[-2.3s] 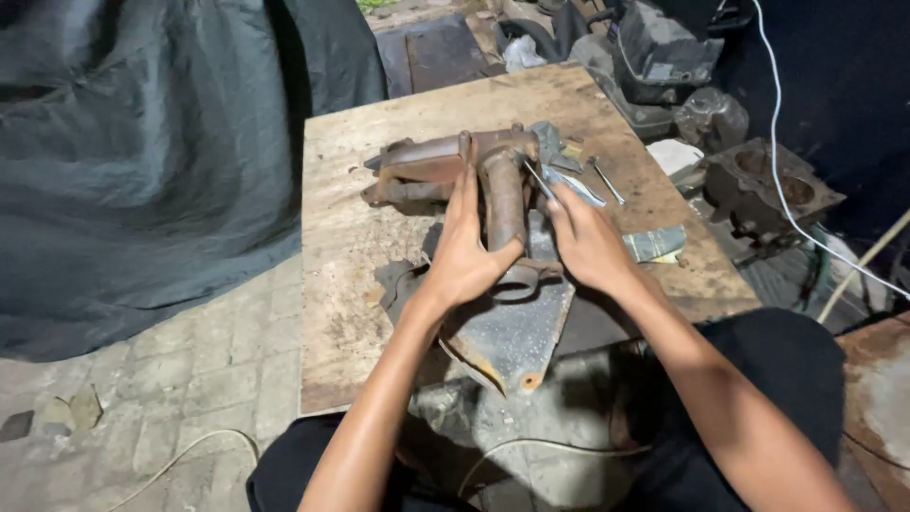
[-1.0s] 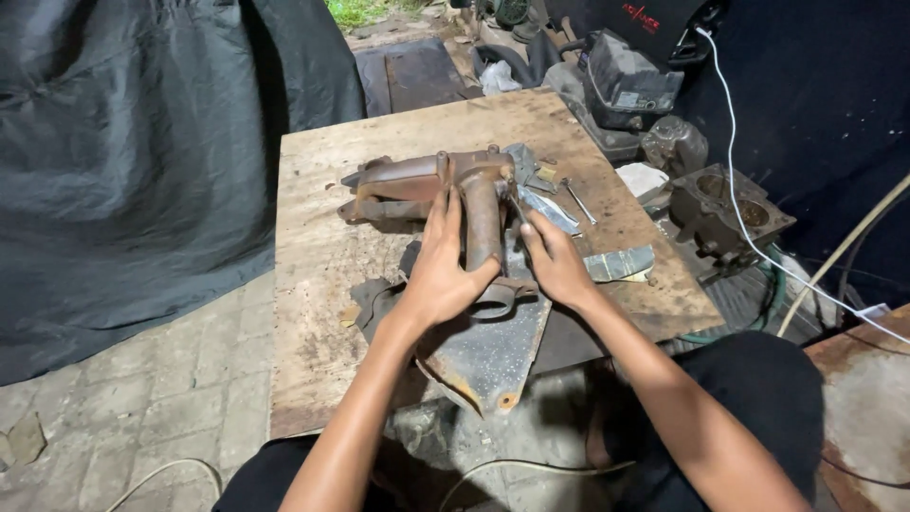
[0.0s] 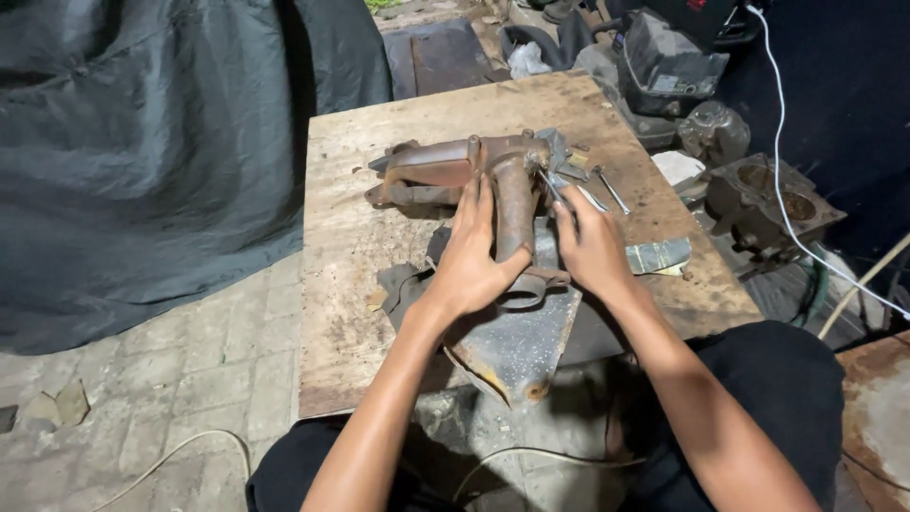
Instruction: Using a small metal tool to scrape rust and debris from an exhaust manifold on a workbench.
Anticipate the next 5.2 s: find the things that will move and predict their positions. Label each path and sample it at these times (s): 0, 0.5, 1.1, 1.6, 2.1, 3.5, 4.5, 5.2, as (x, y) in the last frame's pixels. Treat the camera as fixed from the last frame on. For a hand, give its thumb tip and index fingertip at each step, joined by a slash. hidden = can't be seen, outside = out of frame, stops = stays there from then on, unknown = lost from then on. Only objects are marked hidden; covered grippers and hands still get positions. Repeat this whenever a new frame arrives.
right hand: (555, 207)/(547, 197) (556, 208)/(552, 200) (544, 192)/(541, 179) (560, 209)/(553, 197) (554, 199)/(551, 187) (546, 204)/(544, 190) (560, 209)/(552, 203) (552, 202)/(546, 227)

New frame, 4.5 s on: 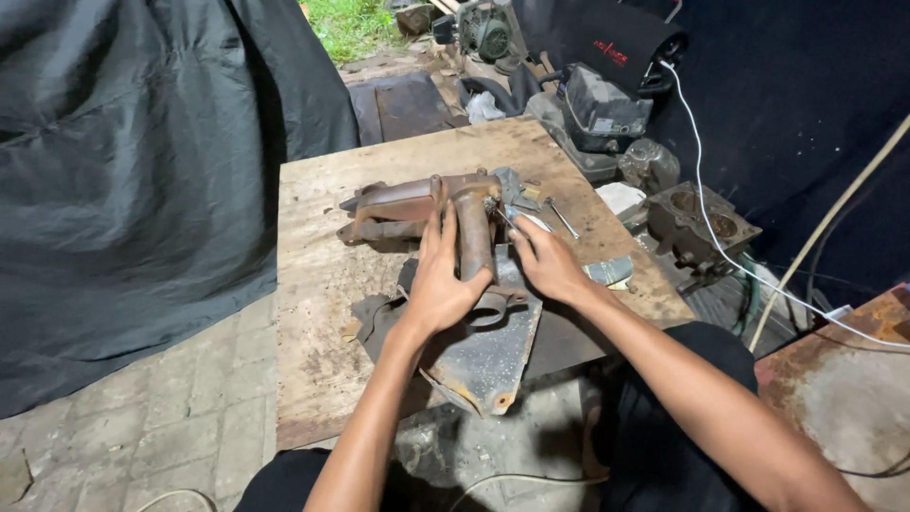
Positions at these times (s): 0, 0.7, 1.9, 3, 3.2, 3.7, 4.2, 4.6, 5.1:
small metal scraping tool: (512, 225) (508, 223) (512, 221) (510, 221) (511, 219) (488, 199) (512, 222) (494, 217) (502, 219)
right hand: (515, 232)/(508, 228) (508, 226)/(504, 248) (507, 224)/(506, 222) (503, 222)/(503, 234) (504, 222)/(507, 233) (491, 201)/(484, 212) (504, 222)/(507, 232) (499, 221)/(498, 237) (494, 219)/(493, 231)

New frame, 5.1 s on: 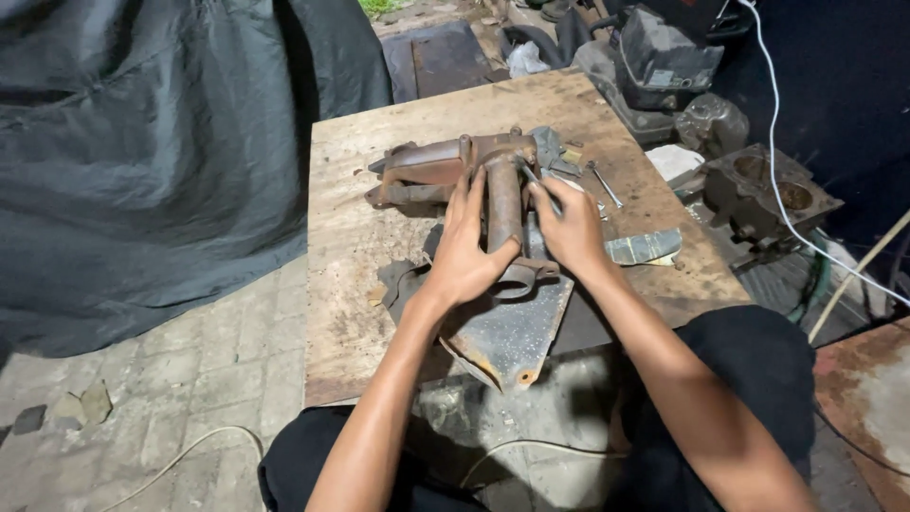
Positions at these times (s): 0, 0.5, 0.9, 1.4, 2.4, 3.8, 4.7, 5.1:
small metal scraping tool: (540, 185) (548, 188) (549, 187) (585, 209) (544, 185) (554, 201) (535, 177) (557, 196)
right hand: (532, 185)/(529, 199) (541, 194)/(543, 200) (542, 189)/(541, 194) (574, 209)/(572, 191) (562, 205)/(536, 183) (572, 220)/(548, 196) (555, 195)/(532, 173) (566, 210)/(559, 192)

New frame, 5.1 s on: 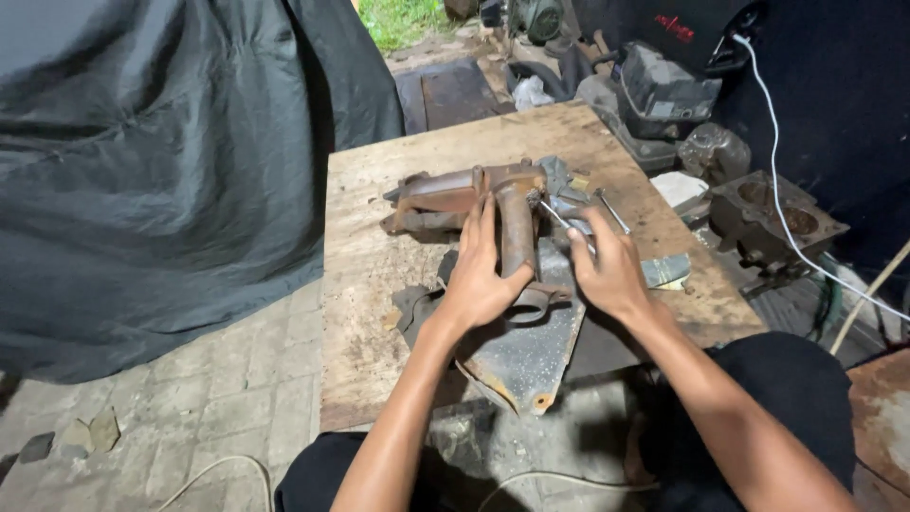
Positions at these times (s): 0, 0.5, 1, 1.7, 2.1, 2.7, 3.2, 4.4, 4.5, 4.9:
small metal scraping tool: (564, 223) (569, 229) (564, 221) (549, 206) (551, 209) (566, 224) (554, 212) (554, 217) (554, 221) (551, 213)
right hand: (574, 237)/(566, 219) (576, 231)/(575, 223) (569, 232)/(569, 226) (557, 225)/(559, 223) (556, 227)/(559, 225) (571, 241)/(569, 234) (560, 227)/(555, 232) (560, 230)/(566, 246) (563, 233)/(568, 250) (558, 230)/(562, 242)

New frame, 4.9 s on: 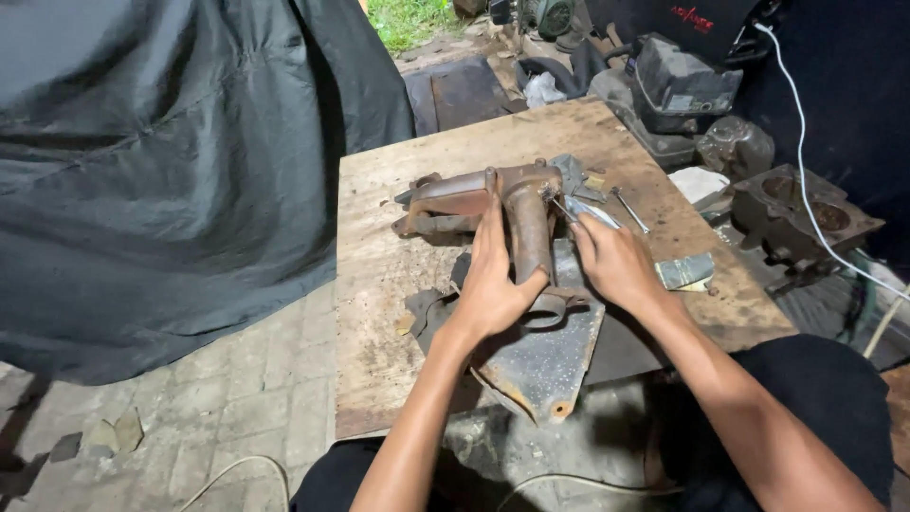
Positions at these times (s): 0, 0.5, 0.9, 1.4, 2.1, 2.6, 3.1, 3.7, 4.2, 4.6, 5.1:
small metal scraping tool: (567, 213) (577, 218) (578, 222) (566, 216) (578, 229) (577, 226) (569, 219) (581, 232) (562, 216) stops
right hand: (575, 230)/(579, 243) (582, 234)/(585, 242) (583, 234)/(593, 251) (574, 237)/(572, 236) (587, 248)/(588, 254) (584, 235)/(584, 249) (580, 232)/(580, 253) (592, 241)/(592, 260) (574, 230)/(580, 255) (578, 220)/(582, 248) (576, 229)/(575, 250)

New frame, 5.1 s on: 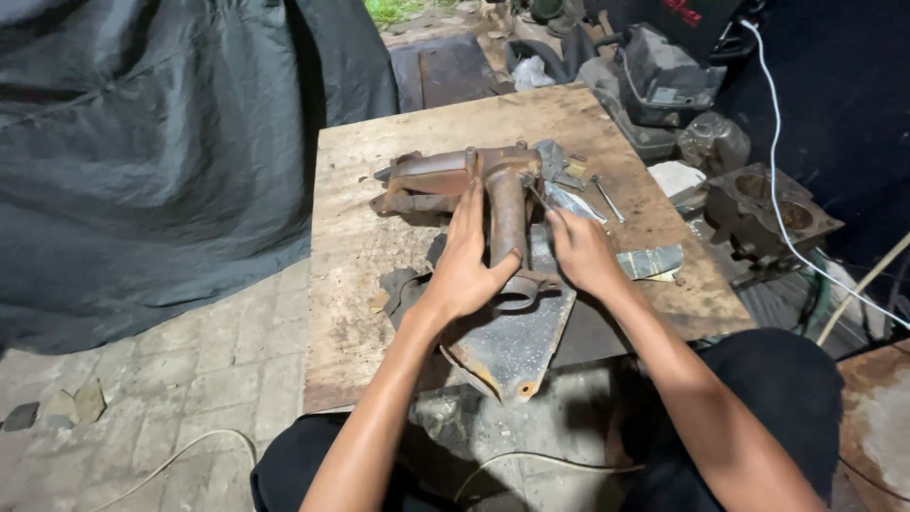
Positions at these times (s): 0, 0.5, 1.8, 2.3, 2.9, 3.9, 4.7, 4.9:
small metal scraping tool: (545, 203) (542, 202) (588, 173) (561, 205) (573, 214) (581, 218) (567, 229) (573, 222)
right hand: (552, 215)/(551, 236) (554, 213)/(554, 236) (582, 177)/(576, 162) (535, 195)/(540, 187) (554, 191)/(552, 206) (562, 196)/(563, 209) (541, 212)/(536, 203) (558, 200)/(554, 209)

